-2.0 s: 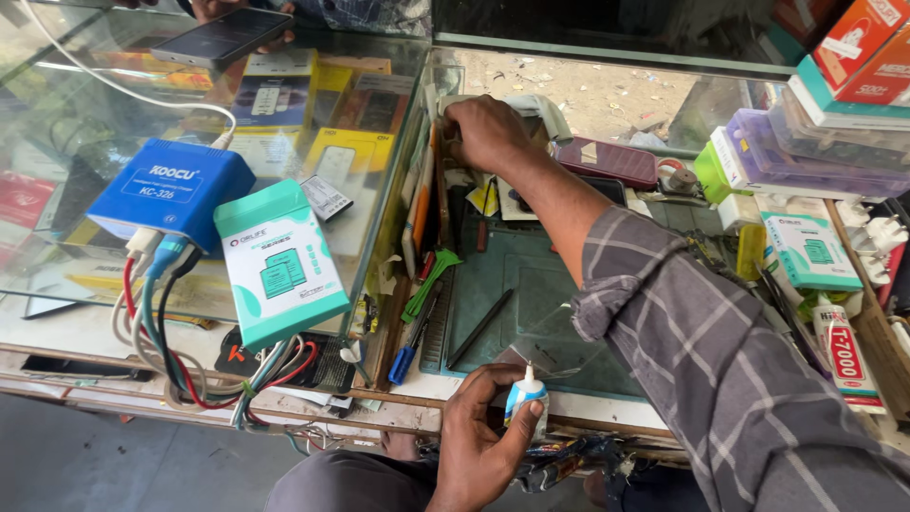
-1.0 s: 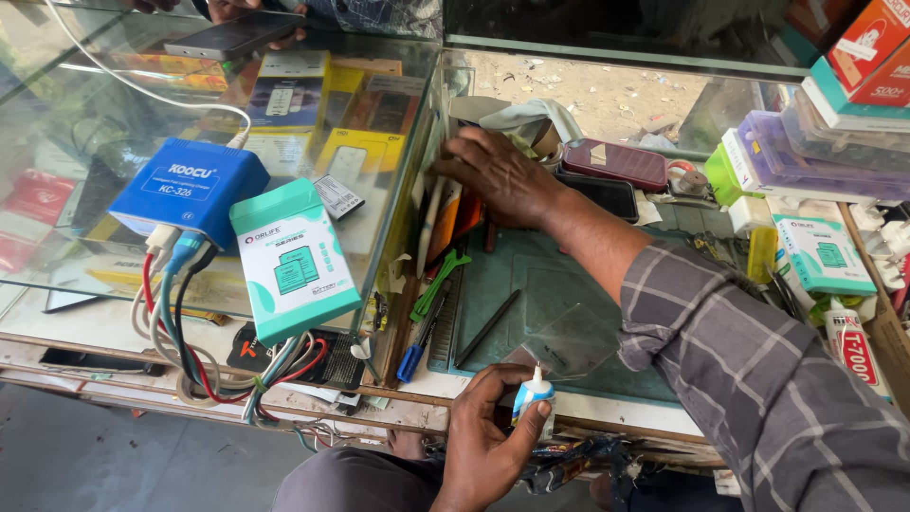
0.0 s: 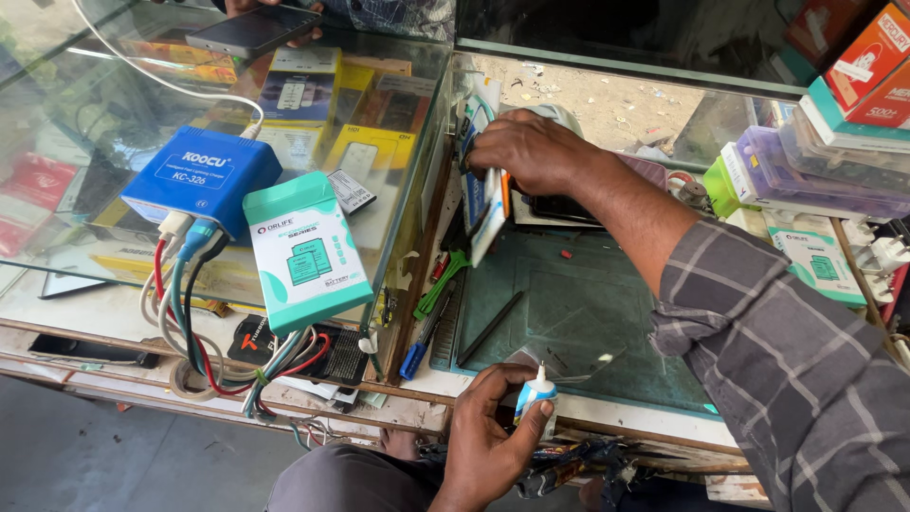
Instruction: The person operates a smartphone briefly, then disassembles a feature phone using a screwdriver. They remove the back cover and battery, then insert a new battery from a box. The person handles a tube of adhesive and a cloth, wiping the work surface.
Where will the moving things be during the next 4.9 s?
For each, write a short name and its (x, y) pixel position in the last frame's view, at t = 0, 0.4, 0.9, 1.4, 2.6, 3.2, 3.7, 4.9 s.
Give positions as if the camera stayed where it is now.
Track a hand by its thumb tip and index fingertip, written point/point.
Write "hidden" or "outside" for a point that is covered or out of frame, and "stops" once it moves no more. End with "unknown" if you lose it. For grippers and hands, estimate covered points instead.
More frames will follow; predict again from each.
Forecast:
blue and white glue tube: (536, 398) (537, 399) (541, 401) (537, 402) (507, 405) (512, 400) (538, 407) (552, 402)
bundle of orange and grey booklets: (486, 199) (465, 213) (450, 208) (442, 195) (456, 180) stops
left hand: (547, 403)/(536, 382) (547, 404)/(536, 384) (550, 403)/(541, 383) (548, 405)/(541, 383) (517, 413)/(509, 382) (525, 411)/(517, 382) (545, 416)/(537, 392) (560, 419)/(547, 394)
right hand: (510, 156)/(479, 167) (496, 176)/(496, 184) (471, 161)/(456, 139) (445, 259)/(462, 160) (654, 380)/(643, 352) (741, 229)/(738, 229) (733, 233)/(727, 232) unknown

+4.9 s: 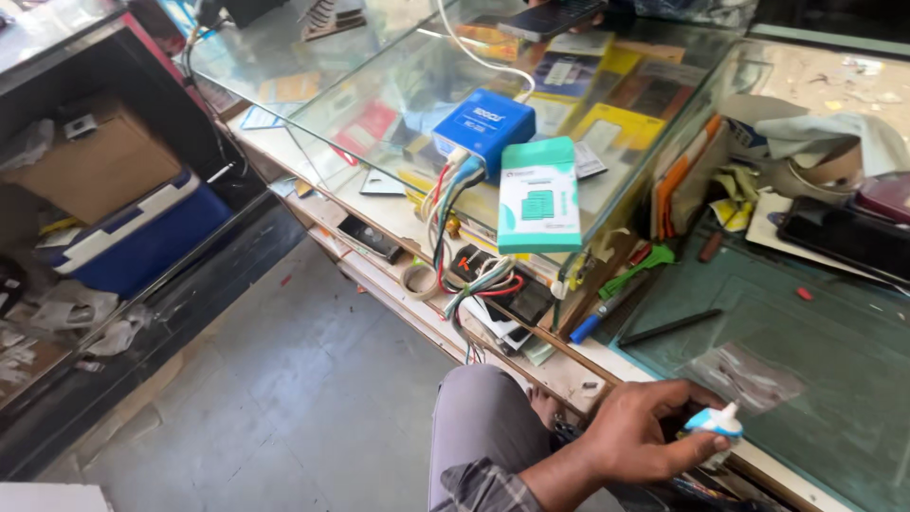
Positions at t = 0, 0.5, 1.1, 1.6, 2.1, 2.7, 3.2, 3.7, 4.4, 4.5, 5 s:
blue and white glue tube: (714, 428) (721, 438) (700, 417) (707, 478) (701, 486) (708, 498) (709, 503) outside outside outside outside
small white glue cap: hidden hidden hidden (812, 476) (781, 484) (782, 499) (775, 504) outside hidden hidden hidden
left hand: (718, 447)/(711, 420) (725, 456)/(713, 422) (706, 436)/(704, 396) (719, 494)/(745, 466) (717, 507)/(743, 473) outside/(753, 484) outside/(752, 496) outside/(744, 505) (766, 472)/(780, 394) (748, 423)/(755, 357) (733, 363)/(685, 287)

